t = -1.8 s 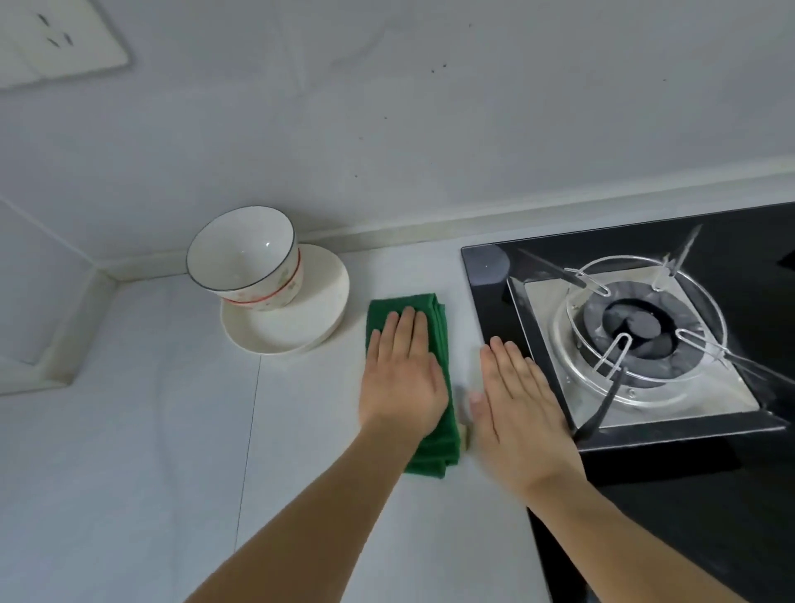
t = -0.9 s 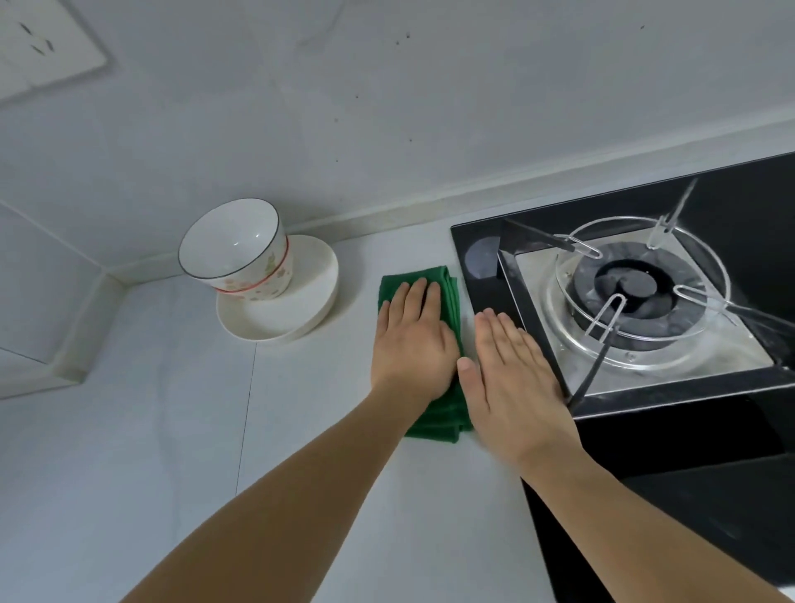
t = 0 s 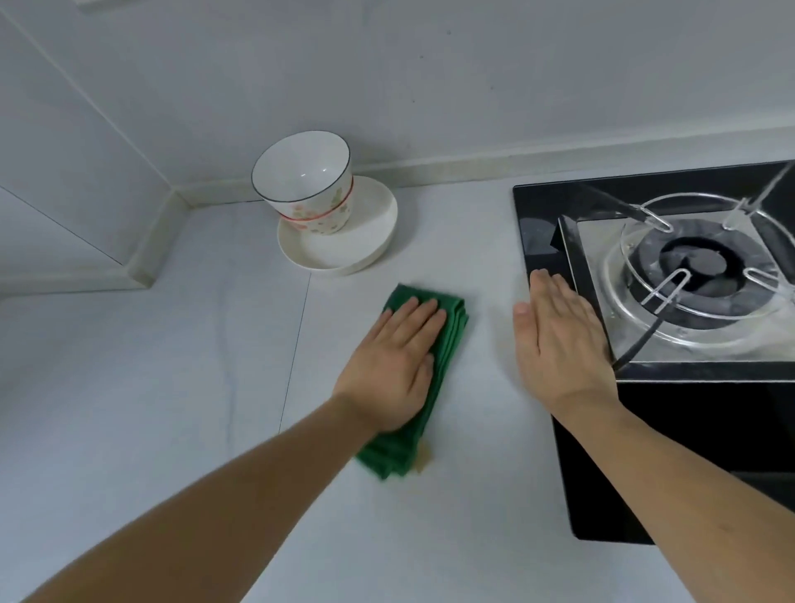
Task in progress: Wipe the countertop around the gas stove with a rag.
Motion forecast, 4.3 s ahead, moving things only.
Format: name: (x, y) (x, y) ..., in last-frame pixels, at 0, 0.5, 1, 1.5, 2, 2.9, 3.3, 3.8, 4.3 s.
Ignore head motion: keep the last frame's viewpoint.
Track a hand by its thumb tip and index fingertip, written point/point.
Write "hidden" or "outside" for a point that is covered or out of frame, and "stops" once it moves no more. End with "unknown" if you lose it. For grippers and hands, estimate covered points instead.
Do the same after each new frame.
folded green rag: (410, 380) (359, 460) (408, 418) (473, 270) (493, 390) (494, 575) (554, 570) (576, 582) outside
left hand: (427, 354)/(437, 311) (371, 426)/(366, 370) (428, 387)/(419, 333) (493, 249)/(481, 214) (521, 368)/(515, 317) outside/(515, 491) (610, 584)/(517, 495) (616, 602)/(527, 518) outside/(693, 595)
right hand: (528, 303)/(542, 269) (526, 304)/(540, 274) (527, 304)/(537, 273) (529, 302)/(538, 267) (625, 508)/(623, 427) outside/(739, 515) outside/(730, 522) outside outside

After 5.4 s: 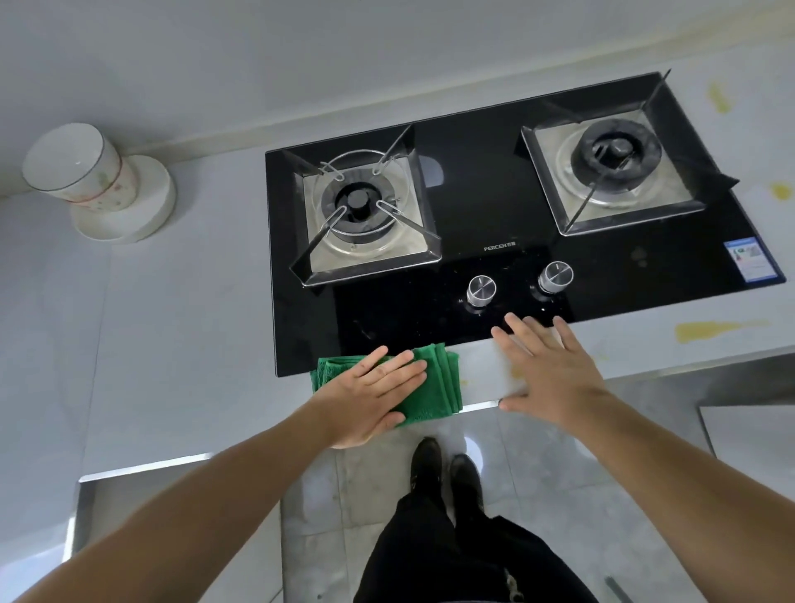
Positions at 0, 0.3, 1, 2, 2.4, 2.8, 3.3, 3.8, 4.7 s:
folded green rag: (388, 387) (402, 385) (539, 357) (692, 328) (700, 324) (692, 327) outside outside (787, 231)
left hand: (400, 411)/(417, 366) (417, 412)/(435, 368) (560, 384)/(577, 342) (728, 351)/(735, 307) (742, 351)/(763, 309) (730, 354)/(738, 312) outside outside outside/(776, 193)
right hand: (493, 397)/(495, 318) (536, 390)/(535, 307) (632, 372)/(633, 280) (755, 355)/(748, 263) outside outside outside outside outside

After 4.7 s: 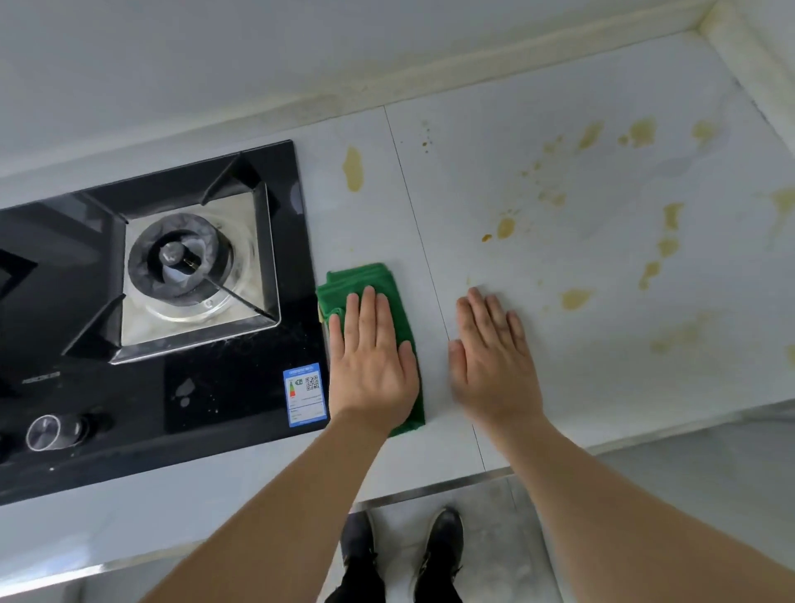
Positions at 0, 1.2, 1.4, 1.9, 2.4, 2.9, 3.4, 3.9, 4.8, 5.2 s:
folded green rag: (370, 349) (356, 280) (344, 202) (359, 210) (375, 166) (372, 242) (411, 145) (406, 209) (434, 191) (410, 276)
left hand: (400, 342)/(373, 299) (380, 285)/(354, 243) (367, 206)/(341, 170) (383, 221)/(359, 179) (399, 178)/(374, 137) (398, 256)/(382, 206) (435, 160)/(421, 114) (433, 226)/(421, 171) (458, 209)/(446, 158) (435, 299)/(420, 242)
right hand: (459, 339)/(468, 301) (443, 336)/(467, 299) (447, 336)/(468, 303) (449, 336)/(470, 303) (448, 337)/(469, 303) (449, 337)/(469, 303) (451, 336)/(468, 301) (451, 337)/(469, 304) (451, 336)/(468, 305) (548, 374)/(602, 372)

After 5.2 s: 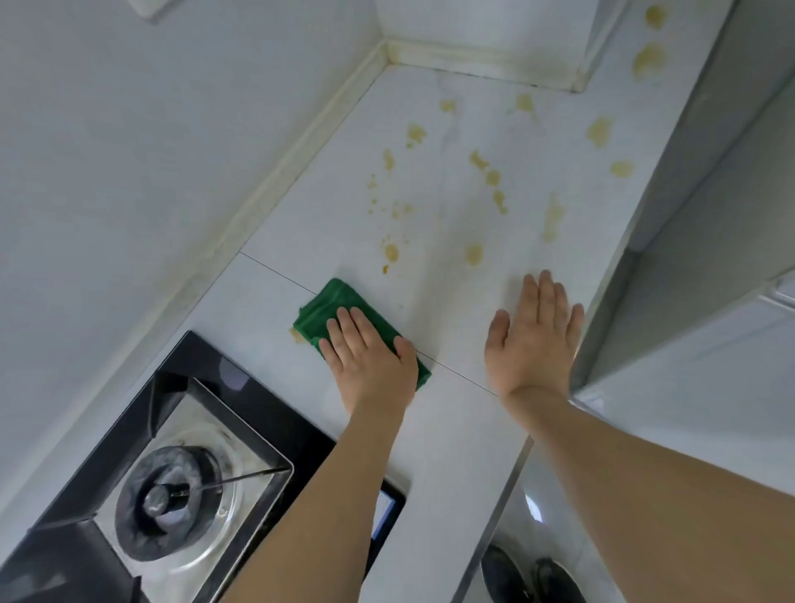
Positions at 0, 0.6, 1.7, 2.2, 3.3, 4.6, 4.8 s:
folded green rag: (360, 339) (355, 275) (370, 243) (400, 263) (403, 295) (425, 235) (436, 213)
left hand: (392, 338)/(346, 310) (383, 263)/(335, 250) (398, 236)/(354, 221) (426, 253)/(379, 240) (438, 297)/(401, 261) (452, 231)/(421, 203) (462, 213)/(434, 186)
right hand: (506, 312)/(535, 279) (559, 305)/(614, 309) (561, 307)/(616, 311) (556, 305)/(612, 309) (490, 305)/(509, 279) stops

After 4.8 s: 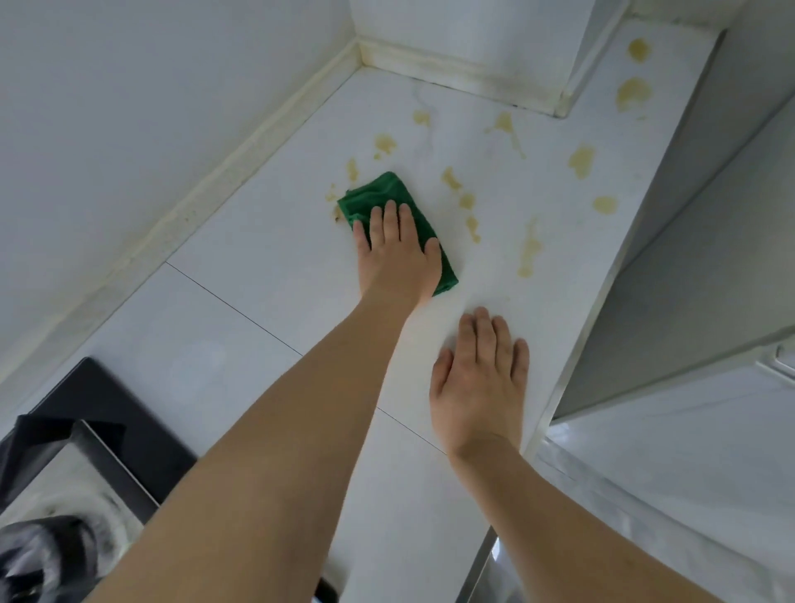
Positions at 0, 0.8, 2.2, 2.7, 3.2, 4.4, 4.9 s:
folded green rag: (397, 237) (318, 333) (273, 215) (301, 291) (300, 254) (291, 216) (340, 140)
left hand: (427, 240)/(397, 206) (351, 327)/(313, 286) (303, 210)/(265, 192) (335, 287)/(296, 254) (330, 252)/(301, 212) (316, 225)/(303, 189) (363, 149)/(354, 115)
right hand: (452, 351)/(472, 322) (445, 420)/(401, 366) (441, 401)/(400, 367) (417, 377)/(393, 349) (401, 254)/(403, 227) (368, 204)/(387, 169) (377, 211)/(392, 181)

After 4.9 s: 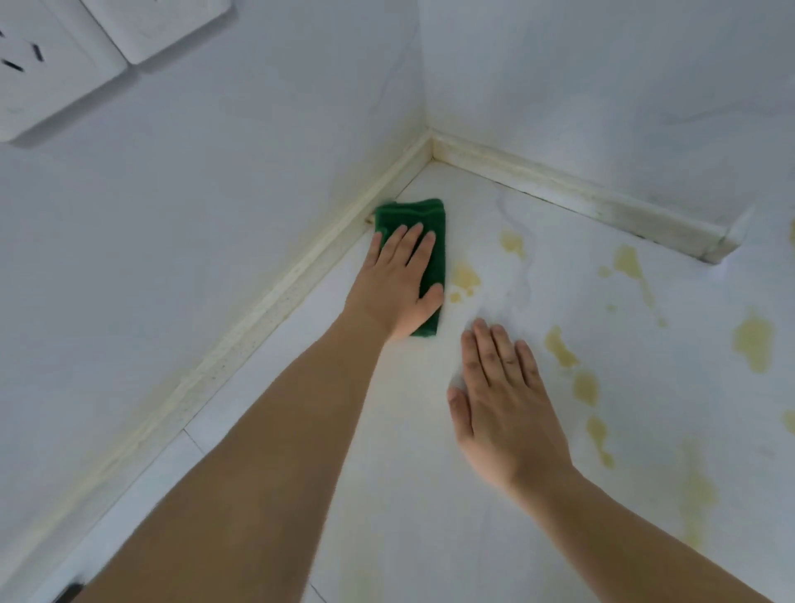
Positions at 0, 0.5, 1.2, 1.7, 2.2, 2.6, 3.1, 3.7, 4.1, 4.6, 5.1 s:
folded green rag: (409, 266) (396, 294) (390, 264) (431, 206) (383, 343) (409, 300) (462, 218) (399, 362) (442, 289) (470, 234) (409, 359)
left hand: (437, 282)/(427, 234) (425, 313)/(410, 263) (408, 283)/(406, 235) (450, 218)/(446, 179) (388, 368)/(401, 313) (409, 326)/(429, 274) (468, 238)/(478, 193) (395, 397)/(417, 335) (437, 310)/(461, 261) (475, 252)/(488, 210) (408, 389)/(428, 332)

